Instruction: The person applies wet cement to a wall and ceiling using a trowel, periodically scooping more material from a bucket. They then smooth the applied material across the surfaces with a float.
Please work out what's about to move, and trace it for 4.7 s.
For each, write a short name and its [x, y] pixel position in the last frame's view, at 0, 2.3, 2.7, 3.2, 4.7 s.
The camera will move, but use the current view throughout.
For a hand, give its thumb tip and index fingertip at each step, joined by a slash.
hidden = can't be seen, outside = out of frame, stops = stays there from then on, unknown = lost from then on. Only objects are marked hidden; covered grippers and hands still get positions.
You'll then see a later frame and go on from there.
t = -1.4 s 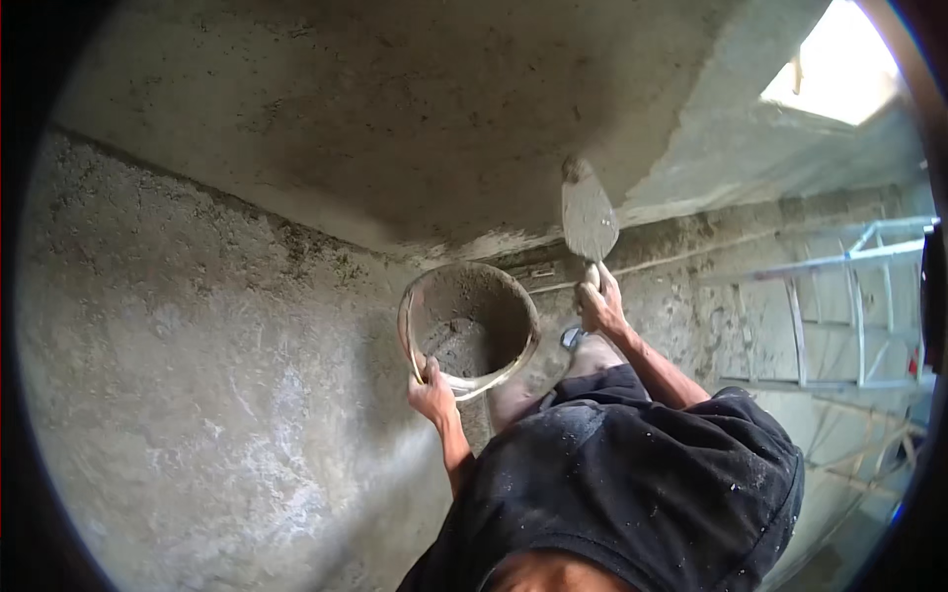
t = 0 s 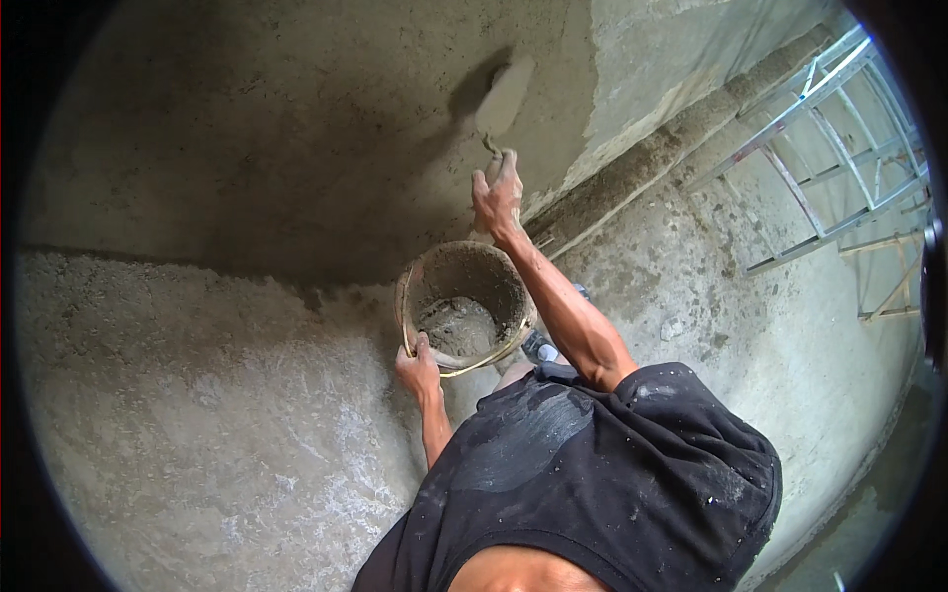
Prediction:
cement bucket: [464, 308] [480, 316] [481, 321] [482, 317] [489, 324]
pointed trowel with wooden handle: [501, 115] [505, 159] [483, 130] [470, 146] [490, 158]
left hand: [423, 334]/[417, 340] [434, 342]/[428, 352] [436, 342]/[431, 355] [438, 339]/[430, 351] [450, 351]/[440, 357]
right hand: [481, 171]/[499, 155] [482, 185]/[500, 180] [464, 170]/[481, 164] [458, 195]/[473, 186] [476, 198]/[492, 193]

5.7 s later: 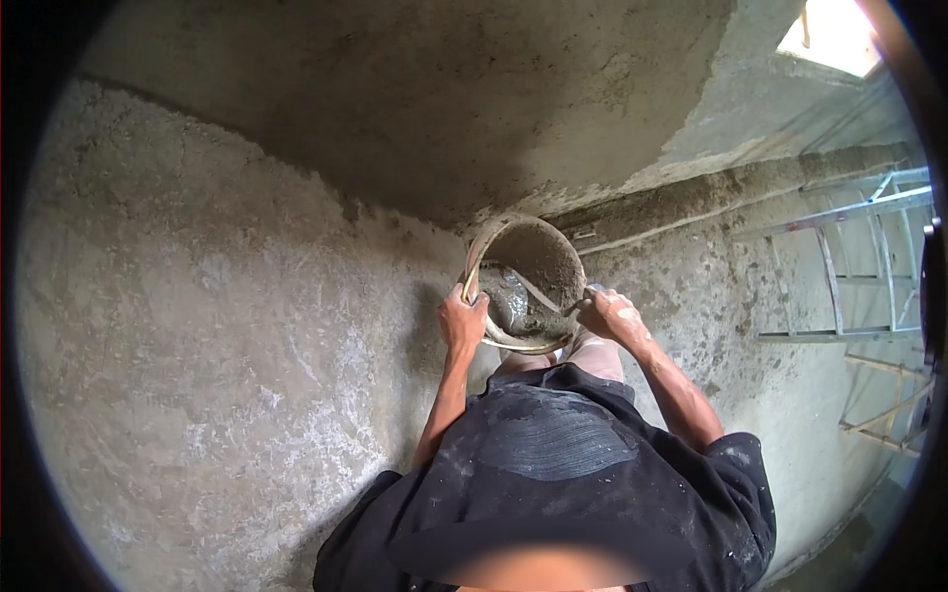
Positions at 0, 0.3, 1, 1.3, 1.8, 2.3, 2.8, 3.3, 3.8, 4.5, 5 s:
cement bucket: [523, 284] [524, 287] [505, 284] [520, 267] [549, 288] [569, 332] [573, 350] [573, 348] [578, 356] [587, 345] [600, 342]
pointed trowel with wooden handle: [545, 300] [536, 287] [523, 302] [550, 271] [509, 148] [424, 38] [574, 144] [579, 316] [601, 353] [609, 299] [623, 313]
left hand: [485, 294]/[471, 297] [497, 286]/[484, 291] [463, 288]/[454, 299] [470, 280]/[472, 298] [520, 328]/[528, 350] [551, 372]/[551, 384] [555, 386]/[557, 398] [553, 372]/[552, 385] [555, 382]/[554, 397] [554, 378]/[556, 386] [570, 374]/[573, 384]
right hand: [591, 307]/[592, 297] [552, 297]/[560, 292] [568, 313]/[555, 309] [596, 286]/[586, 268] [571, 173]/[568, 176] [462, 23]/[459, 51] [607, 154]/[576, 162] [596, 294]/[588, 292] [619, 318]/[611, 327] [647, 300]/[634, 279] [652, 303]/[638, 287]

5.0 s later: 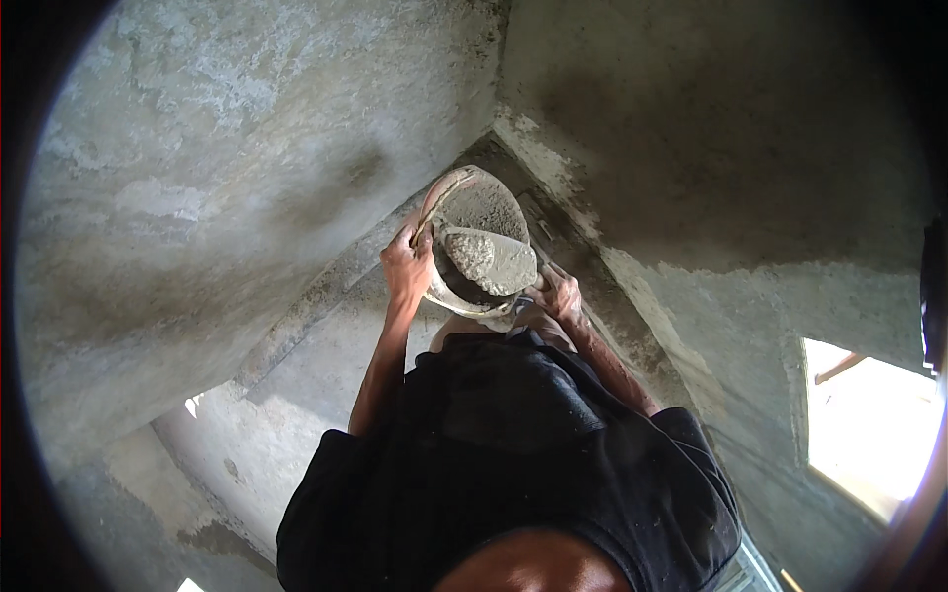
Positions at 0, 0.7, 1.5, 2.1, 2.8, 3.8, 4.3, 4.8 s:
cement bucket: [472, 241] [514, 258] [511, 264] [512, 265] [531, 271] [526, 271] [539, 260] [551, 265]
pointed trowel with wooden handle: [505, 265] [594, 199] [713, 176] [752, 174] [546, 296] [545, 281] [546, 266] [569, 266]
left hand: [430, 225]/[420, 238] [462, 261]/[456, 274] [466, 266]/[462, 279] [467, 268]/[462, 276] [516, 261]/[504, 270] [471, 269]/[466, 279] [481, 253]/[473, 267] [499, 248]/[483, 262]
right hand: [527, 288]/[535, 268] [615, 239]/[618, 222] [722, 204]/[707, 212] [760, 218]/[741, 221] [566, 283]/[554, 275] [582, 285]/[577, 275] [582, 292]/[585, 267] [599, 300]/[605, 287]

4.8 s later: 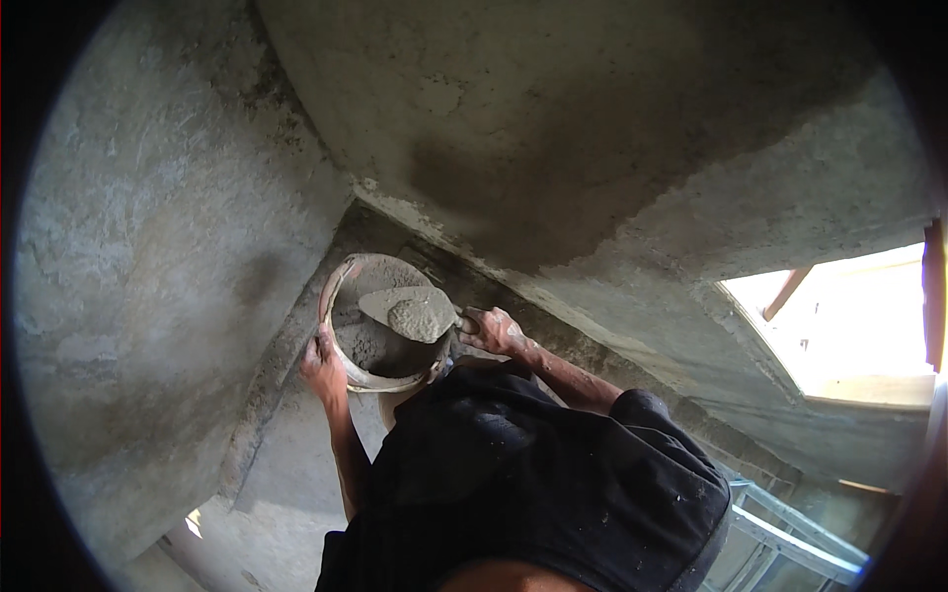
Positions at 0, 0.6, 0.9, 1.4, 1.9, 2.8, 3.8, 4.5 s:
cement bucket: [385, 323] [398, 308] [395, 310] [392, 320] [372, 299] [311, 279] [325, 270] [336, 272]
pointed trowel with wooden handle: [424, 314] [447, 303] [438, 304] [451, 262] [470, 220] [807, 167] [796, 63] outside
left hand: [323, 325]/[325, 339] [339, 306]/[338, 317] [340, 304]/[341, 318] [339, 309]/[336, 320] [314, 286]/[313, 299] [272, 245]/[268, 258] [283, 237]/[276, 249] [296, 236]/[291, 245]
right hand: [464, 337]/[471, 321] [478, 342]/[489, 313] [473, 345]/[482, 320] [476, 335]/[484, 307] [466, 304]/[456, 290] [736, 171]/[740, 168] [713, 94]/[767, 113] outside/[718, 8]

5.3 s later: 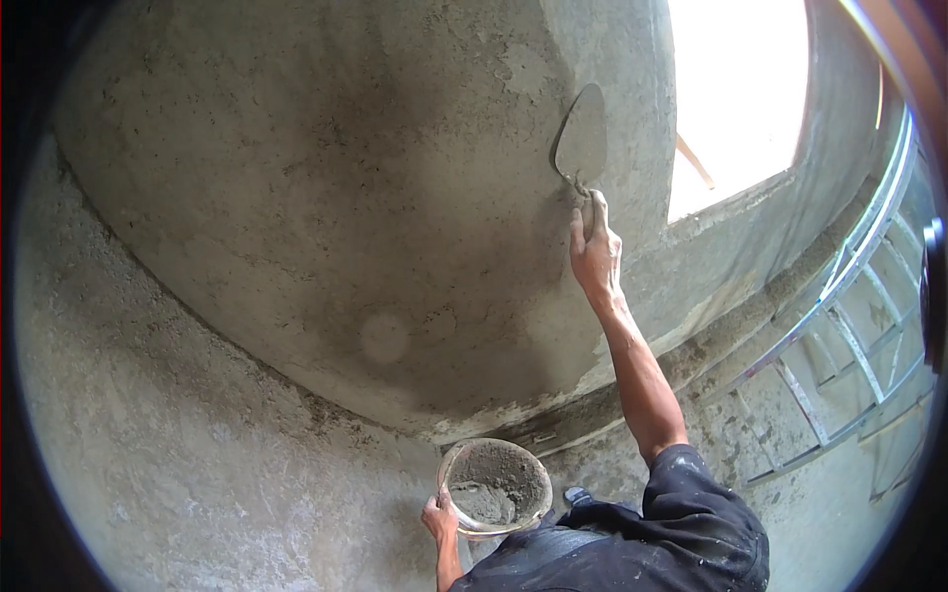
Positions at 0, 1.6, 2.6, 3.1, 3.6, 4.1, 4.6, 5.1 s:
cement bucket: [493, 487] [532, 471] [518, 583] outside [470, 571] [461, 542] [474, 521] [483, 508]
pointed trowel with wooden handle: [579, 155] [548, 471] [536, 563] [538, 564] [504, 546] [505, 524] [513, 510] [528, 488]
left hand: [443, 487]/[444, 501] [519, 496]/[500, 497] [494, 588]/outside outside [424, 582]/outside [426, 549]/[426, 562] [430, 536]/[431, 554] [442, 519]/[442, 537]
right hand: [580, 212]/[599, 185] [593, 470]/[596, 467] [552, 554]/[544, 547] [555, 565]/[536, 561] [549, 542]/[540, 527] [519, 498]/[513, 496] [547, 484]/[530, 472] [568, 467]/[561, 452]

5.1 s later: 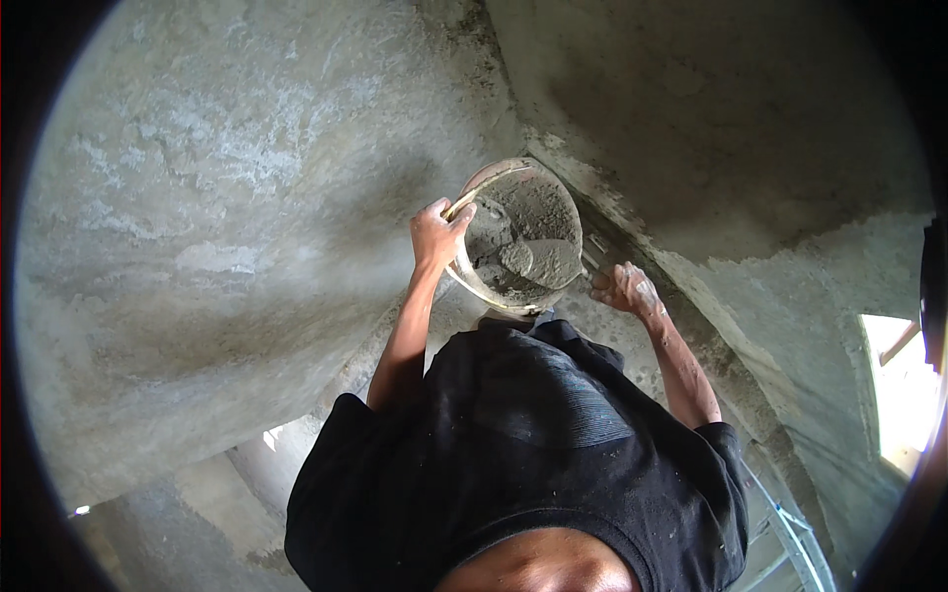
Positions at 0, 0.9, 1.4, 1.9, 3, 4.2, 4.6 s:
cement bucket: [514, 237] [516, 225] [496, 215] [489, 206] [489, 216] [463, 227] [471, 225]
pointed trowel with wooden handle: [554, 263] [560, 206] hidden hidden hidden hidden hidden
left hand: [474, 206]/[453, 220] [473, 191]/[457, 205] [460, 184]/[446, 203] [450, 181]/[440, 198] [460, 184]/[448, 193] [430, 206]/[422, 211] [437, 206]/[429, 206]
right hand: [597, 292]/[609, 275] [598, 256]/[608, 227] unknown

